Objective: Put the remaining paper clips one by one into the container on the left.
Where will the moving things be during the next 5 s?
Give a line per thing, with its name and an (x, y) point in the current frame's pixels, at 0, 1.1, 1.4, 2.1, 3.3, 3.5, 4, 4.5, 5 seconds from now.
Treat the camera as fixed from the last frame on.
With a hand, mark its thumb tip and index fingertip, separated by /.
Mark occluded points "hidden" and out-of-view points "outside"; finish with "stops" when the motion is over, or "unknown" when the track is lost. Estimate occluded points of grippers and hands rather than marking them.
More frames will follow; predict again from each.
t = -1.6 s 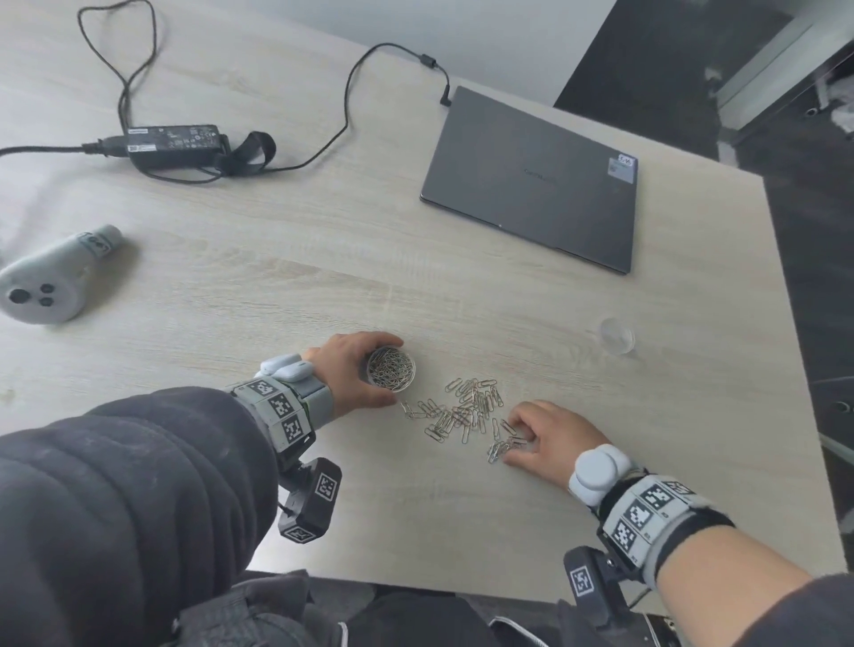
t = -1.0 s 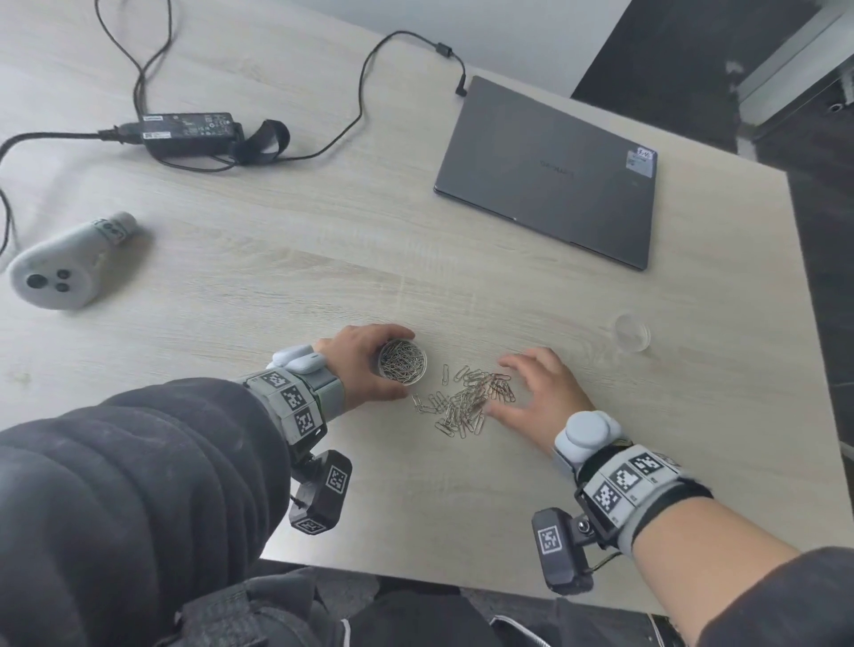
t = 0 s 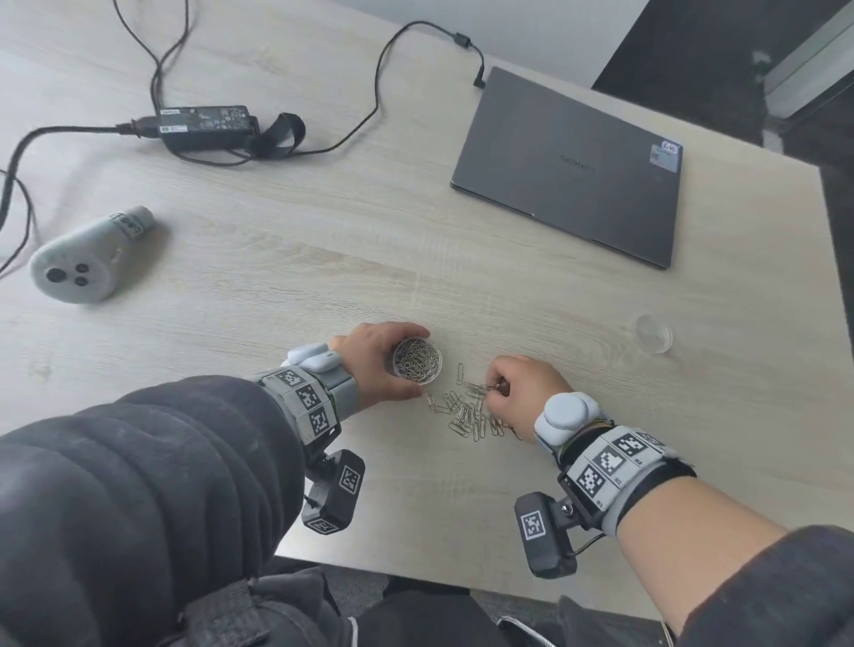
bunch of silver paper clips: (474, 410) (465, 405) (465, 405) (464, 404) (486, 415) (486, 415) (491, 422) (470, 406) (463, 403)
right hand: (495, 393)/(490, 390) (467, 356)/(451, 339) (469, 415)/(481, 353) (480, 403)/(464, 392) (505, 373)/(499, 366) (520, 419)/(528, 394) (483, 444)/(499, 414) (495, 417)/(497, 414) (483, 401)/(484, 401)

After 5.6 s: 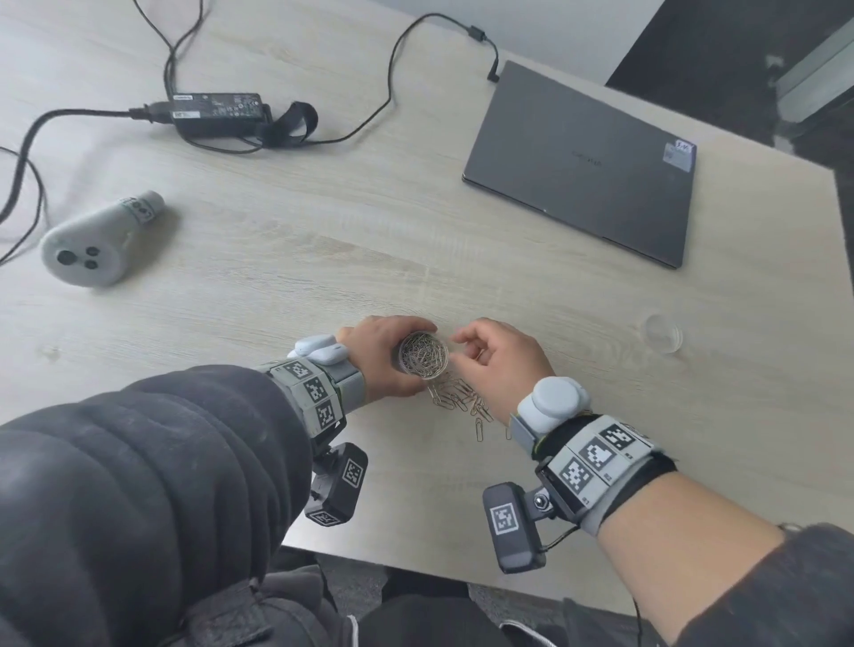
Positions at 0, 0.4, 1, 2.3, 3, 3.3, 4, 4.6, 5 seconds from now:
right hand: (454, 357)/(453, 344) (503, 428)/(519, 419) (495, 403)/(490, 405) (503, 404)/(499, 404) (441, 367)/(444, 363) (479, 364)/(478, 359) (479, 413)/(471, 408) (460, 405)/(444, 381) (474, 393)/(467, 395)

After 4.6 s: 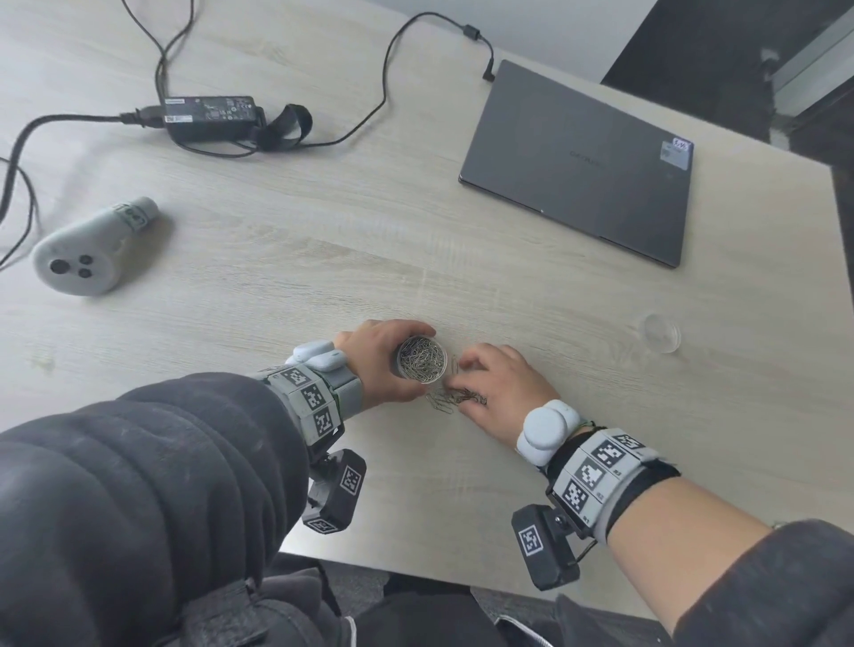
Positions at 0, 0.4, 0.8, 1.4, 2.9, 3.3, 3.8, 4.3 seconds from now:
bunch of silver paper clips: (455, 398) (447, 402) (447, 402) (447, 402) (447, 402) (442, 398) (442, 400) (463, 422)
right hand: (460, 407)/(444, 384) (474, 396)/(466, 397) (459, 372)/(454, 371) (495, 404)/(503, 390) (481, 370)/(477, 358) (446, 409)/(457, 381) (452, 405)/(444, 402) (477, 401)/(466, 392)

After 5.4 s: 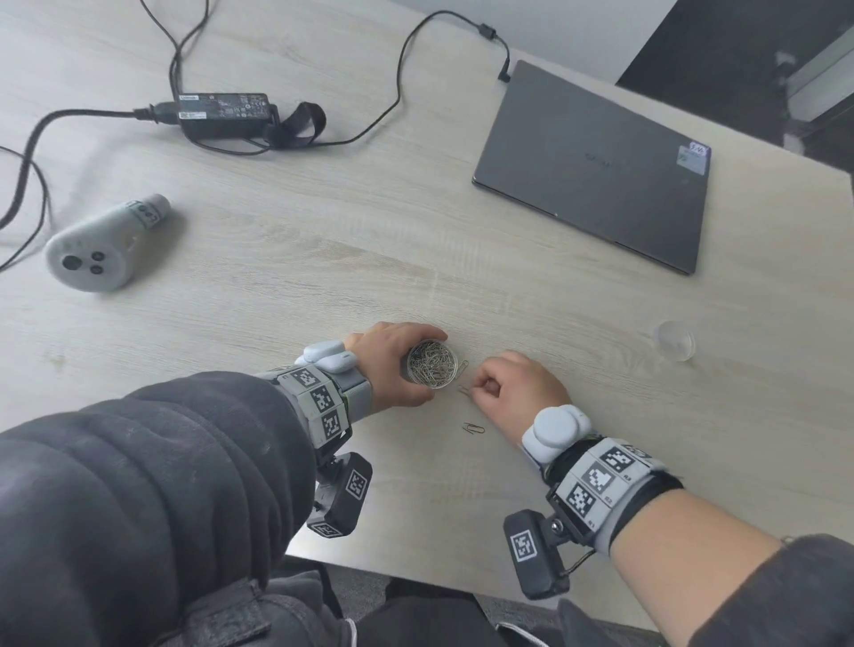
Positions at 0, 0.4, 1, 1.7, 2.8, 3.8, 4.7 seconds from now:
bunch of silver paper clips: (474, 428) (474, 428) (478, 418) (495, 426) (507, 425) hidden hidden
right hand: (475, 393)/(475, 393) (470, 387)/(459, 375) (465, 429)/(464, 413) (504, 396)/(500, 393) (527, 436)/(519, 410) (482, 415)/(490, 410) (535, 348)/(538, 333)

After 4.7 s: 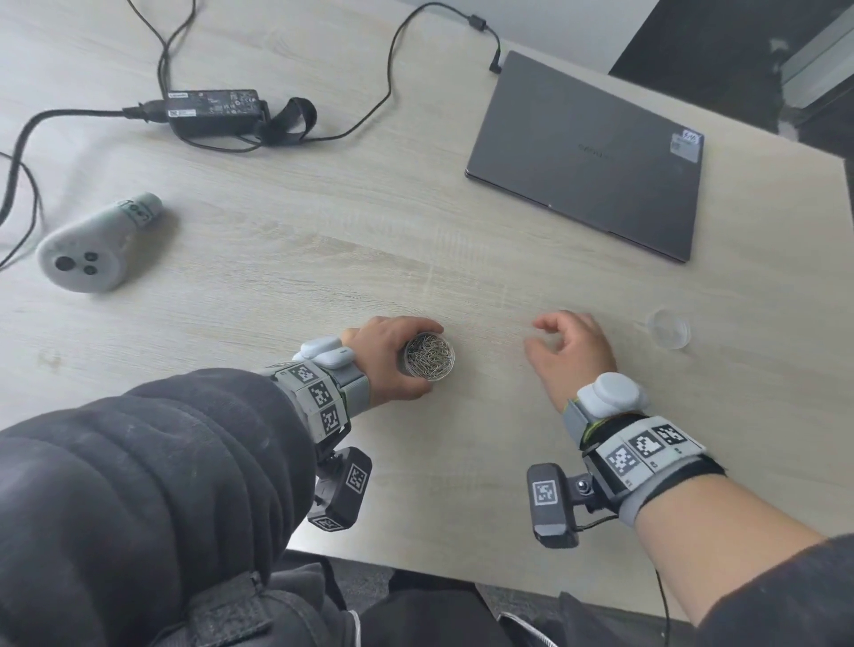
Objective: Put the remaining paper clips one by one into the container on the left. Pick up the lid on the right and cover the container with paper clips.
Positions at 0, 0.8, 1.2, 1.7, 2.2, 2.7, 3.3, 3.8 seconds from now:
small round clear container: (428, 356) (429, 357) (429, 357) (428, 358) (433, 361) (507, 352) (581, 349) (564, 376)
round clear plastic lid: (670, 328) (647, 319) (525, 325) (478, 349) (447, 360) (551, 355) (682, 364) (650, 391)
left hand: (434, 383)/(441, 330) (436, 385)/(441, 331) (434, 384)/(440, 329) (429, 387)/(441, 328) (444, 392)/(442, 342) (509, 382)/(514, 323) (574, 380)/(574, 327) (567, 413)/(563, 350)
right hand: (531, 338)/(533, 324) (585, 359)/(620, 318) (515, 367)/(526, 307) (461, 364)/(465, 314) (438, 388)/(446, 342) (525, 374)/(500, 321) (612, 381)/(582, 330) (589, 410)/(576, 355)

